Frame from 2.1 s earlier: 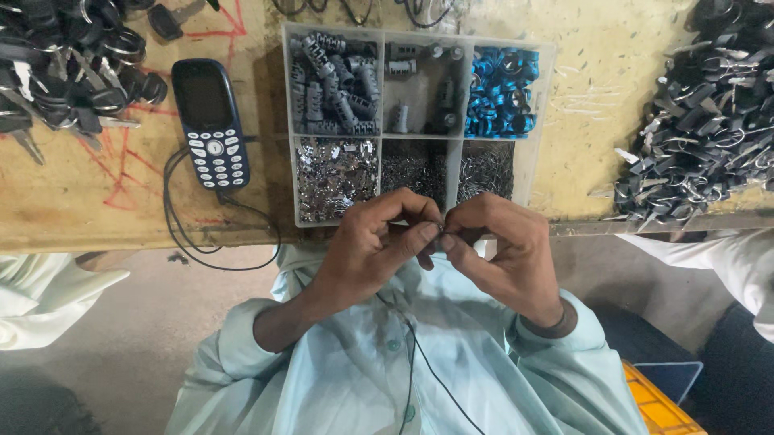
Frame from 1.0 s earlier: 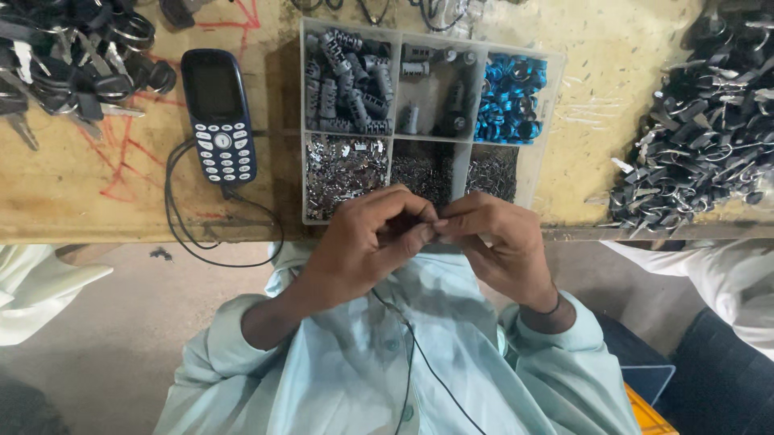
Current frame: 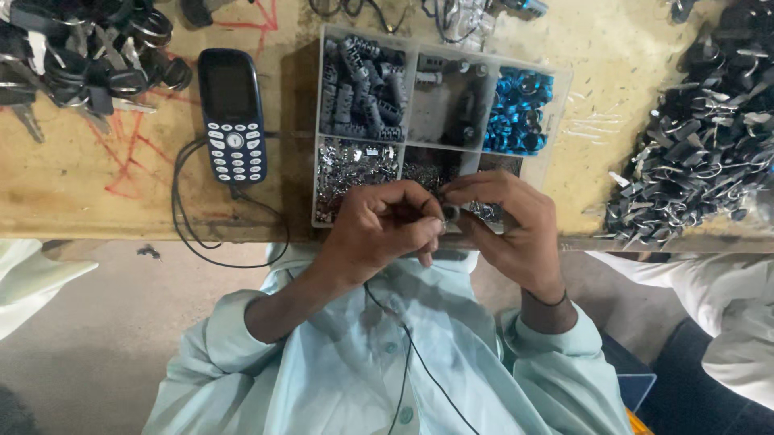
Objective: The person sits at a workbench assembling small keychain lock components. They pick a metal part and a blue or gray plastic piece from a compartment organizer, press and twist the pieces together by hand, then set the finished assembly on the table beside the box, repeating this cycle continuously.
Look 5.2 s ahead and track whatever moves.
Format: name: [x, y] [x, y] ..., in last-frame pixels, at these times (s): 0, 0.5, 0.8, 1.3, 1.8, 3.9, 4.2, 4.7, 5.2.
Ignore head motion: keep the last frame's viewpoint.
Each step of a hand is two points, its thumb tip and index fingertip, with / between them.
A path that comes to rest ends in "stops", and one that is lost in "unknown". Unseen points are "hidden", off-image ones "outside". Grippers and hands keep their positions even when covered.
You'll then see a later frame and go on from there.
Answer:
black-headed keys on a ring: hidden hidden hidden hidden hidden hidden hidden [628, 180] [463, 239]
left hand: [434, 228]/[435, 227] [442, 226]/[437, 223] [445, 223]/[437, 221] [460, 226]/[462, 200] [455, 227]/[460, 214] [458, 215]/[478, 194] [465, 220]/[482, 196] [456, 228]/[479, 204] [446, 249]/[479, 229]
right hand: [460, 216]/[455, 197] [467, 213]/[462, 202] [476, 218]/[466, 204] [459, 230]/[475, 199] [539, 129]/[545, 120] unknown

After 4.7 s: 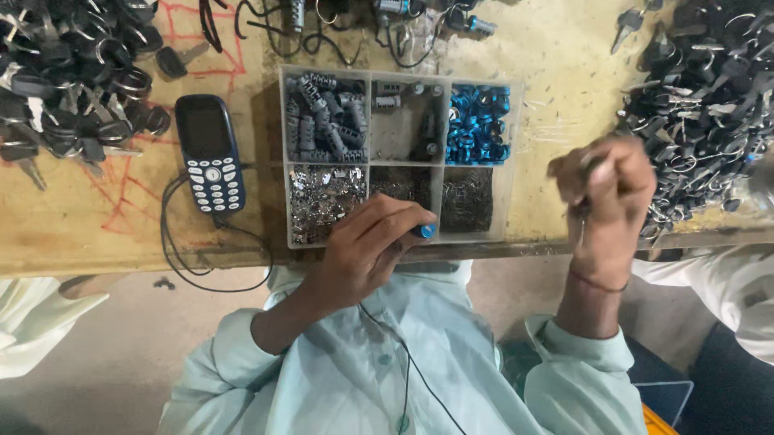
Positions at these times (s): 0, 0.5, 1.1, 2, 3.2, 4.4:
gray lock cylinder: [418, 232] hidden hidden [519, 165] stops
blue lock cap: [427, 231] hidden hidden [522, 170] stops
black-headed keys on a ring: [589, 181] [442, 250] [531, 169] [523, 187] stops
left hand: [414, 240]/[426, 216] [409, 261]/[434, 240] [397, 227]/[395, 192] [369, 191]/[377, 177] [324, 230]/[322, 223] [380, 260]/[395, 242]
right hand: [572, 162]/[566, 164] [476, 268]/[457, 216] [542, 206]/[563, 159] [622, 6]/[633, 8] [397, 221]/[390, 208] [416, 244]/[415, 229]

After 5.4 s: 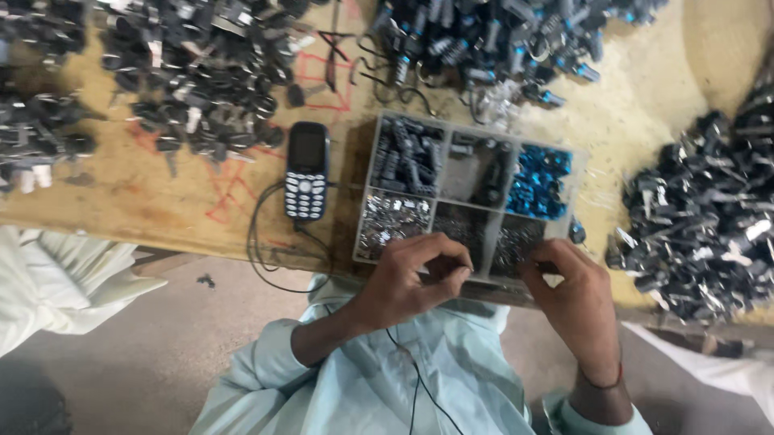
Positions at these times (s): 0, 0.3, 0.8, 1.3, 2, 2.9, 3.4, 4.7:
gray lock cylinder: [461, 150] [461, 150] [461, 150] [461, 150] [461, 150] [471, 228] [477, 275] [472, 268]
left hand: [463, 276]/[463, 267] [476, 270]/[475, 262] [482, 266]/[483, 262] [478, 279]/[483, 274] [448, 267]/[450, 265] [456, 277]/[446, 276] [467, 273]/[457, 271] [464, 275]/[475, 268]
right hand: [527, 266]/[531, 260] [530, 262]/[529, 250] [509, 278]/[516, 272] [497, 286]/[497, 281] [483, 239]/[483, 219] [479, 272]/[470, 255] [488, 272]/[485, 257] [575, 203]/[565, 202]

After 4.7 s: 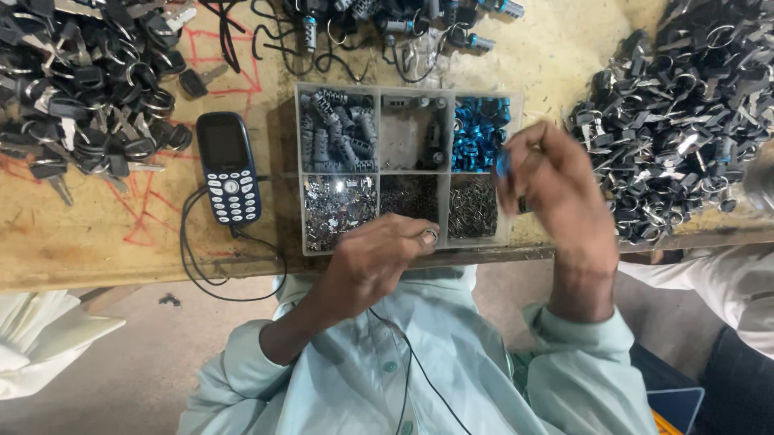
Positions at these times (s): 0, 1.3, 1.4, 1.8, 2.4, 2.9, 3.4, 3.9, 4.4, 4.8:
gray lock cylinder: [524, 169] [524, 169] [524, 169] [524, 169] [437, 216] [415, 236] hidden hidden hidden hidden
gray lock cylinder: [428, 238] [445, 248] [445, 248] [445, 250] hidden hidden hidden hidden hidden hidden
blue lock cap: [529, 172] [529, 172] [529, 172] [529, 172] [440, 221] [422, 238] hidden hidden hidden hidden
blue lock cap: [502, 164] [457, 250] [457, 249] [458, 251] hidden hidden hidden hidden hidden hidden
black-headed keys on a ring: [530, 191] [530, 191] [530, 191] [539, 190] [455, 238] [436, 264] hidden hidden hidden hidden
left hand: [419, 250]/[427, 242] [448, 253]/[462, 234] [451, 254]/[461, 234] [448, 257]/[465, 237] [420, 263]/[436, 236] [419, 284]/[420, 266] [346, 236]/[335, 226] [348, 242]/[337, 237] [383, 240]/[380, 221] [386, 232]/[386, 219]
right hand: [516, 153]/[507, 153] [538, 212]/[555, 191] [529, 214]/[550, 187] [533, 200]/[561, 185] [453, 261]/[486, 240] [423, 294]/[447, 264] [451, 233]/[456, 210] [416, 234]/[420, 222] [412, 231]/[416, 219] [405, 229]/[411, 216]

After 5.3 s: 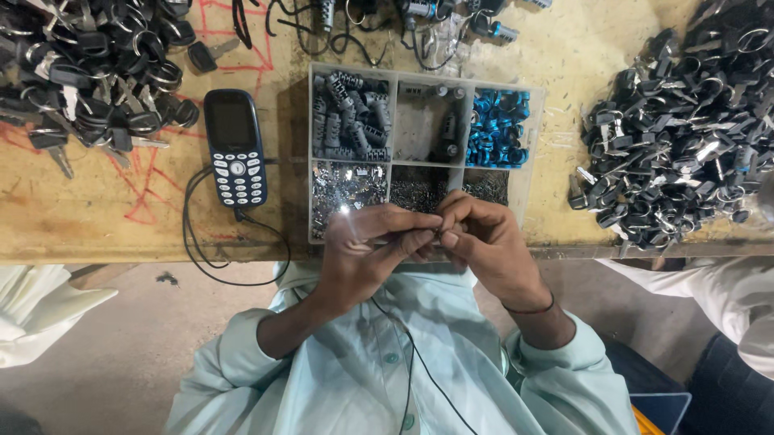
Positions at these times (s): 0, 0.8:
right hand: [445, 236]/[444, 233] [475, 225]/[483, 216]

